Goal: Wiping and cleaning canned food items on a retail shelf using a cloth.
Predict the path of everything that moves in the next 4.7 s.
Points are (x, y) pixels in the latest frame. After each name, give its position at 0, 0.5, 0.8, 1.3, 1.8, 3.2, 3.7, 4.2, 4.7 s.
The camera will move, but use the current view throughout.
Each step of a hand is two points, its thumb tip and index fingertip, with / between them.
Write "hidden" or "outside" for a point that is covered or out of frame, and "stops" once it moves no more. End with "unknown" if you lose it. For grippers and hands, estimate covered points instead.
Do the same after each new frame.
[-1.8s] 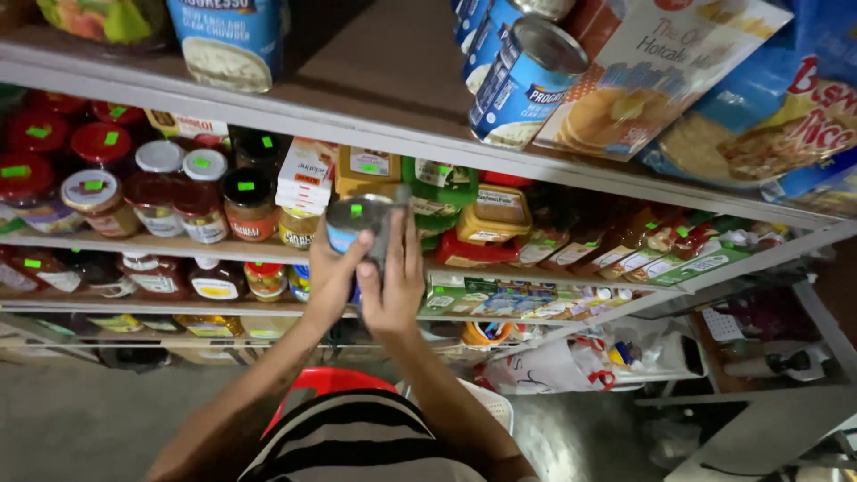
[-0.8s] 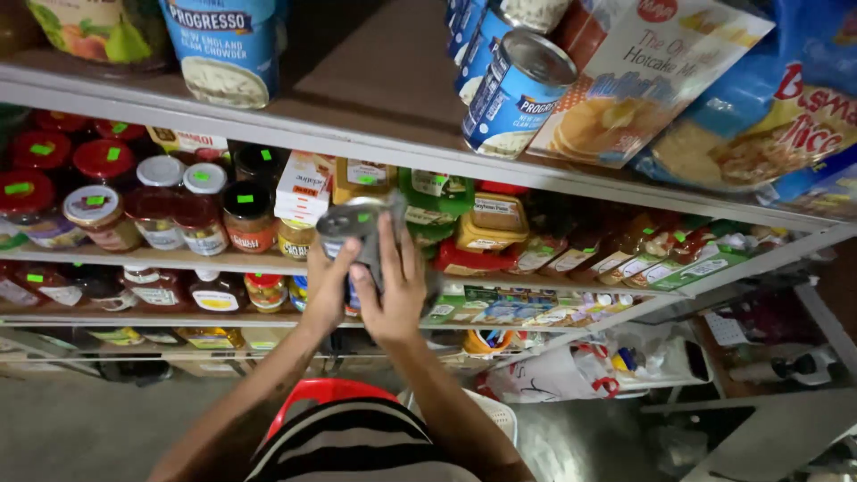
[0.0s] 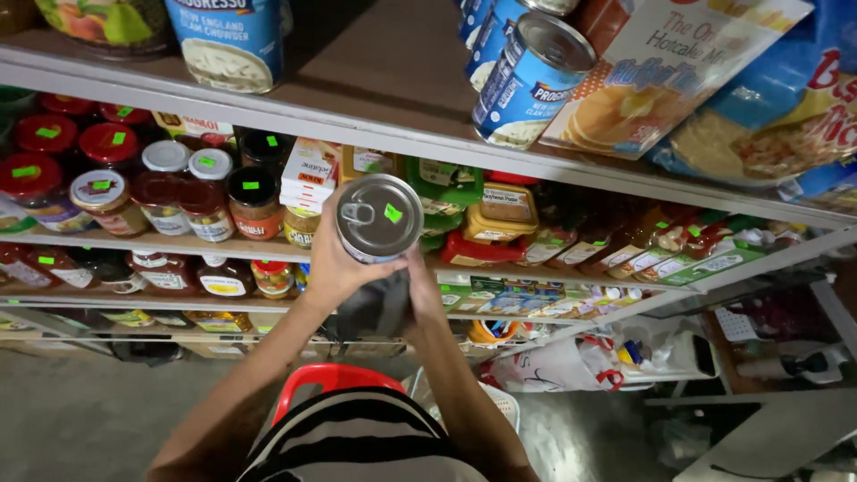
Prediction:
blue Progresso chowder can with green sticker: (378, 225) (366, 232) (352, 217) (365, 221) (677, 45) outside outside (594, 42) (594, 42)
gray cloth: (376, 303) (407, 256) (380, 280) (423, 294) (623, 177) (586, 154) (580, 152) (553, 155) (311, 27)
left hand: (404, 267)/(350, 187) (356, 235)/(352, 201) (328, 226)/(331, 195) (328, 234)/(348, 179) (622, 149)/outside (607, 52)/outside (579, 80)/(534, 11) (514, 21)/outside outside
right hand: (418, 245)/(394, 240) (419, 224)/(404, 200) (423, 241)/(396, 218) (427, 274)/(442, 220) (585, 150)/(676, 110) (603, 96)/(636, 67) (573, 100)/(611, 80) (552, 84)/(576, 69) outside

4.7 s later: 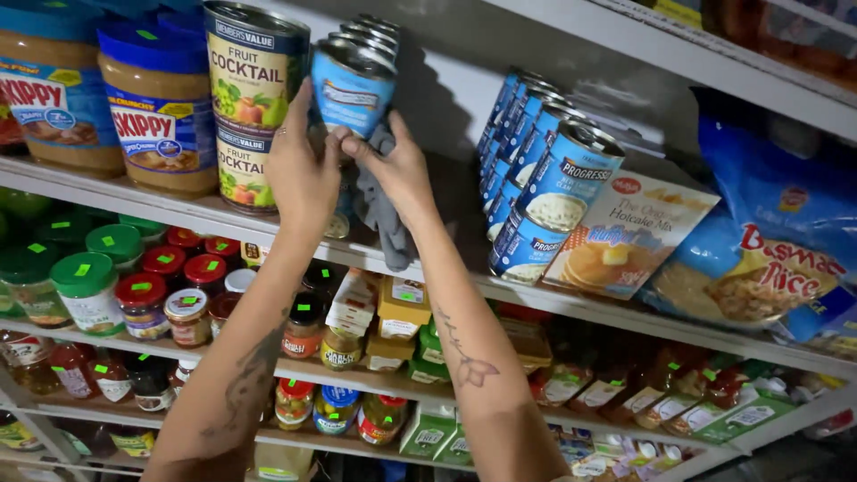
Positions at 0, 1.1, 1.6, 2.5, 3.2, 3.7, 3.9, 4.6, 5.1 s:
blue Progresso chowder can: (349, 96) (411, 380) (405, 365) (396, 368) (389, 358) (411, 375) (407, 378) (405, 368) (406, 354)
gray cloth: (383, 201) (431, 353) (424, 382) (429, 355) (396, 427) (417, 341) (417, 359) (428, 340) (433, 359)
left hand: (339, 131)/(304, 85) (420, 402)/(404, 347) (409, 400)/(388, 337) (394, 349)/(384, 331) (371, 356)/(361, 328) (425, 409)/(408, 345) (423, 410)/(406, 352) (406, 361)/(393, 329) (417, 363)/(396, 326)
right hand: (345, 145)/(375, 111) (414, 354)/(443, 320) (408, 396)/(417, 377) (420, 373)/(420, 352) (431, 364)/(405, 354) (432, 359)/(433, 350) (427, 383)/(425, 368) (428, 370)/(429, 343) (433, 378)/(441, 346)

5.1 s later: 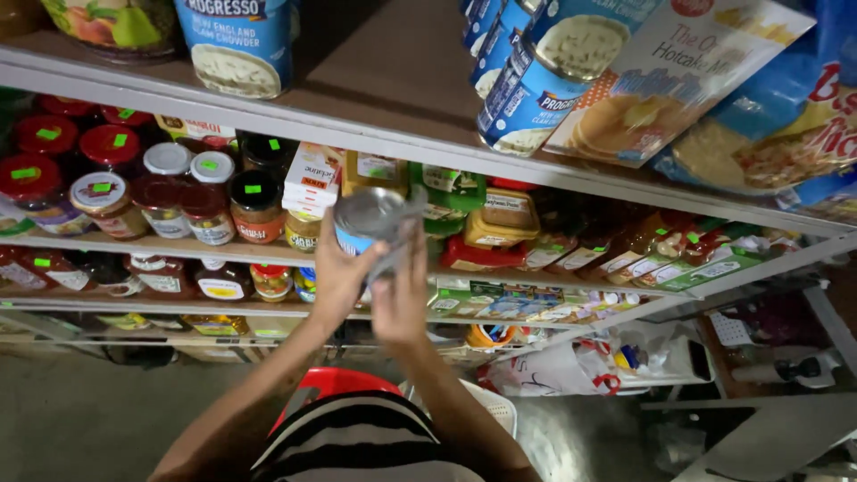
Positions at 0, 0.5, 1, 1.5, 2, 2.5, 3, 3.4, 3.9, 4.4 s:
blue Progresso chowder can: (370, 234) (355, 248) (365, 228) (354, 248) (366, 228) (363, 242) (396, 233) (361, 232) (359, 224) (379, 240)
gray cloth: (402, 238) (387, 205) (407, 221) (377, 209) (409, 218) (399, 211) (392, 303) (427, 238) (411, 243) (427, 249)
left hand: (384, 244)/(356, 202) (346, 229)/(352, 206) (383, 229)/(352, 196) (345, 226)/(346, 206) (386, 230)/(361, 197) (360, 223)/(355, 198) (416, 266)/(379, 184) (354, 219)/(340, 184) (333, 225)/(327, 183) (384, 266)/(371, 186)
right hand: (403, 260)/(411, 223) (388, 247)/(387, 213) (405, 242)/(409, 217) (388, 245)/(386, 210) (409, 245)/(408, 224) (408, 239)/(407, 216) (426, 236)/(403, 228) (433, 224)/(421, 221) (426, 220)/(396, 198) (440, 230)/(440, 211)

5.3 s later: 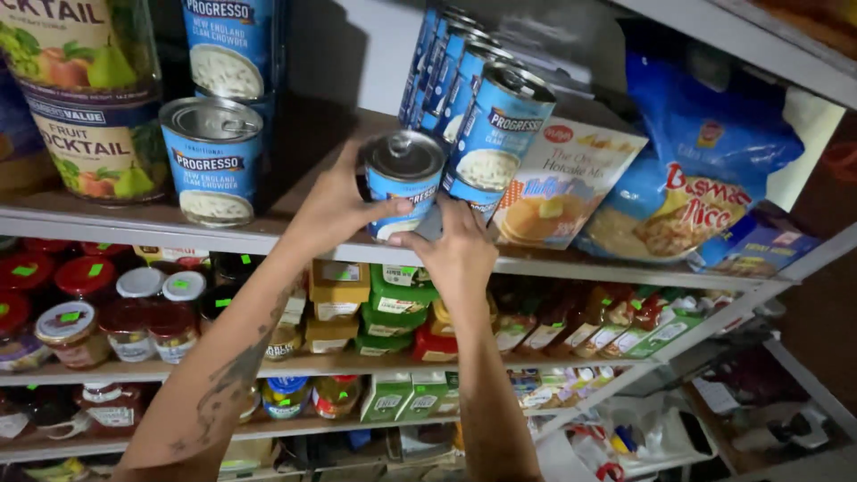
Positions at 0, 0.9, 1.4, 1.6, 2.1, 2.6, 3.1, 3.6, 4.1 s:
blue Progresso chowder can: (402, 185) (409, 189) (371, 228) stops
blue Progresso chowder can: (213, 161) (213, 161) (213, 161) (170, 138) (325, 313) (349, 370) (355, 364) (345, 360) (344, 357)
gray cloth: (431, 230) (437, 226) (296, 188) (258, 184) (395, 343) (375, 363) (372, 357) (371, 361) (376, 350)
left hand: (412, 210)/(376, 138) (406, 218)/(369, 175) (198, 151)/(120, 115) (203, 161)/(137, 110) (359, 372)/(319, 268) (368, 416)/(342, 339) (363, 399)/(340, 338) (356, 390)/(338, 333) (353, 393)/(332, 332)
right hand: (393, 232)/(441, 193) (411, 223)/(441, 213) (248, 155)/(277, 108) (190, 141)/(227, 93) (360, 351)/(384, 257) (364, 367)/(369, 343) (368, 353)/(377, 334) (359, 375)/(361, 359) (370, 352)/(372, 346)

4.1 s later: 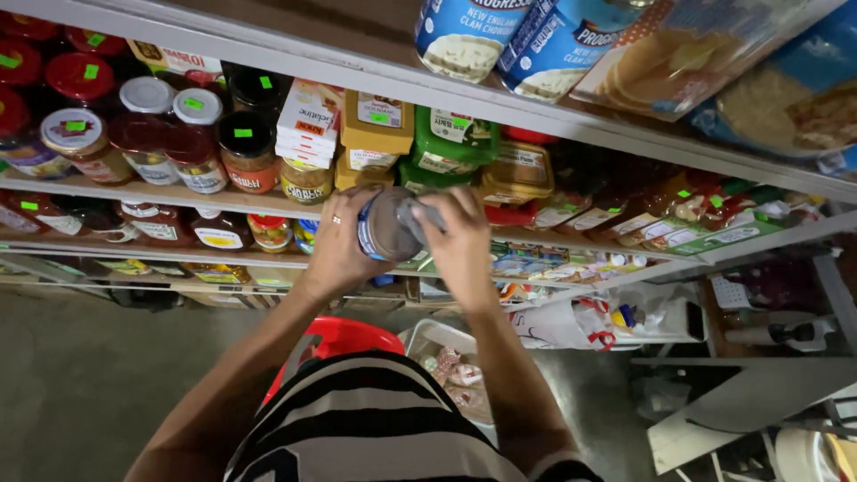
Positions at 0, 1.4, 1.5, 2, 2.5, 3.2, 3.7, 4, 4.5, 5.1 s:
blue Progresso chowder can: (388, 225) (392, 237) (382, 232) (367, 223) (365, 212) (382, 206) (376, 224) (380, 217) (383, 229) (356, 201)
gray cloth: (420, 221) (405, 213) (392, 232) (405, 196) (405, 224) (430, 225) (411, 202) (435, 199) (389, 199) (391, 238)
left hand: (391, 261)/(372, 194) (393, 273)/(375, 204) (387, 266)/(371, 201) (350, 197)/(351, 171) (333, 184)/(341, 166) (384, 215)/(346, 157) (369, 215)/(361, 166) (390, 248)/(365, 164) (402, 275)/(371, 194) (359, 206)/(335, 145)
right hand: (413, 222)/(416, 216) (392, 213)/(402, 209) (386, 216)/(401, 213) (401, 217)/(404, 199) (409, 204)/(409, 188) (448, 202)/(421, 183) (424, 206)/(403, 205) (436, 197)/(429, 190) (398, 223)/(396, 214) (403, 207)/(399, 177)

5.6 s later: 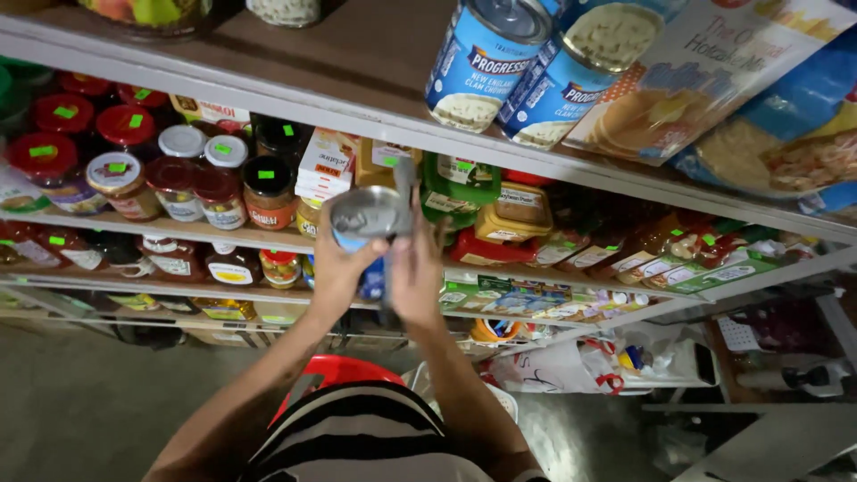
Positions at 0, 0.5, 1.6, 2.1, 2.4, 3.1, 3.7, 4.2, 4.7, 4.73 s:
blue Progresso chowder can: (367, 237) (371, 233) (370, 224) (370, 238) (382, 249) (375, 241) (370, 226) (423, 212) outside outside
gray cloth: (402, 221) (397, 307) (419, 256) (393, 249) (422, 225) (397, 248) (410, 208) (471, 272) (532, 121) (532, 119)
left hand: (389, 240)/(352, 191) (356, 240)/(355, 181) (332, 202)/(382, 200) (362, 225)/(376, 215) (369, 225)/(368, 207) (396, 275)/(366, 197) (369, 226)/(359, 188) (441, 271)/(389, 149) outside outside
right hand: (405, 232)/(410, 211) (426, 226)/(402, 210) (463, 224)/(453, 216) (386, 246)/(414, 214) (429, 225)/(418, 208) (395, 274)/(399, 237) (384, 242)/(399, 204) (457, 263)/(490, 214) (526, 76)/(579, 33) (522, 78)/(573, 37)

